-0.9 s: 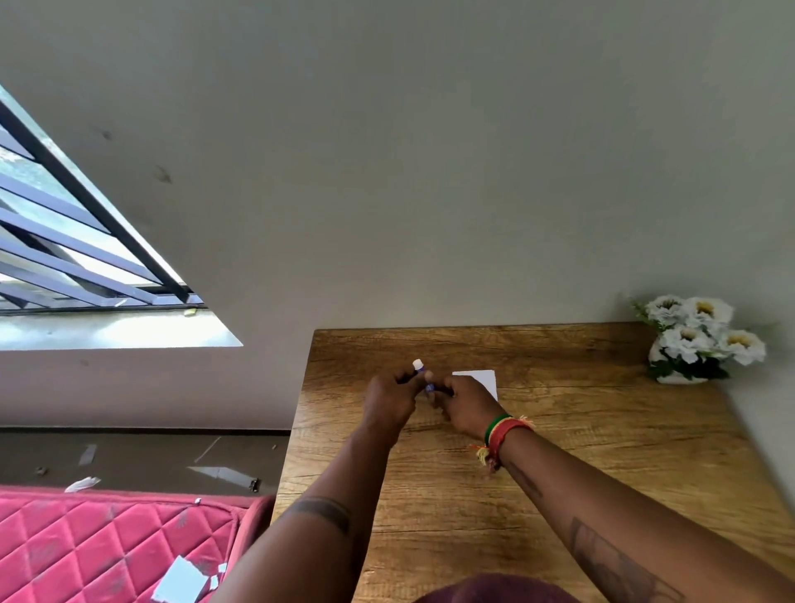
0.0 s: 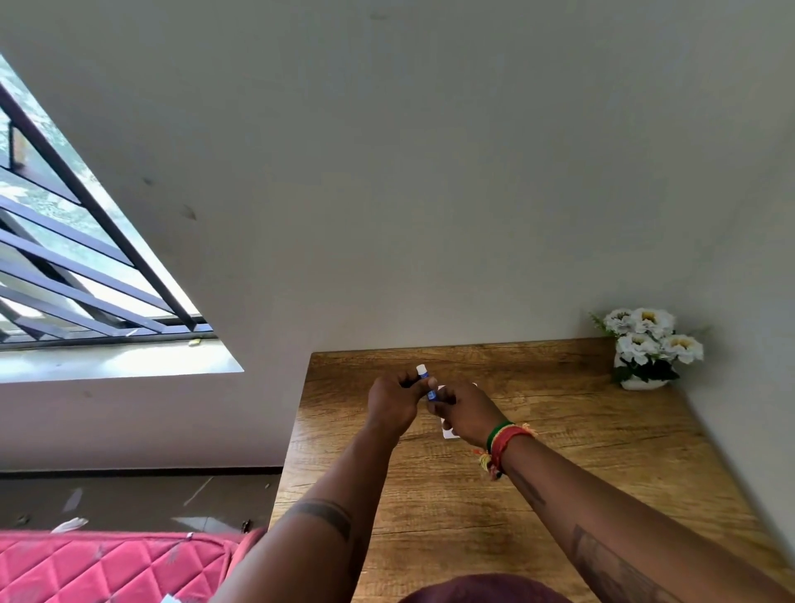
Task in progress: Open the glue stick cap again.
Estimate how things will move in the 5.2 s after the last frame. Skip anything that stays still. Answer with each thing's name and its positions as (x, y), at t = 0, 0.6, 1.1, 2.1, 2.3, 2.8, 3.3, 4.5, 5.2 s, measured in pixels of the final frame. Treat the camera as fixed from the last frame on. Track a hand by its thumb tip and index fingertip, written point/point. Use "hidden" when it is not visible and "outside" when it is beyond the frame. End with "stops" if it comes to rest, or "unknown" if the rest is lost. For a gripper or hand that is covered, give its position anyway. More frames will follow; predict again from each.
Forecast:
blue glue stick: (427, 383) (428, 381) (416, 392) (372, 397) (383, 393) (413, 380) (429, 384) (471, 367) (514, 388)
yellow glue stick cap: hidden hidden hidden (386, 388) (393, 371) (412, 367) (427, 363) (468, 356) (512, 379)
left hand: (434, 380)/(431, 386) (434, 378)/(433, 387) (421, 390)/(421, 398) (379, 395)/(373, 392) (387, 393)/(384, 389) (415, 381)/(414, 379) (434, 372)/(440, 375) (457, 366)/(452, 359) (465, 377)/(466, 371)
right hand: (430, 404)/(426, 409) (428, 397)/(423, 394) (415, 417)/(424, 399) (387, 388)/(387, 386) (395, 371)/(395, 370) (419, 367)/(413, 364) (434, 396)/(430, 347) (461, 369)/(467, 370) (515, 389)/(514, 389)

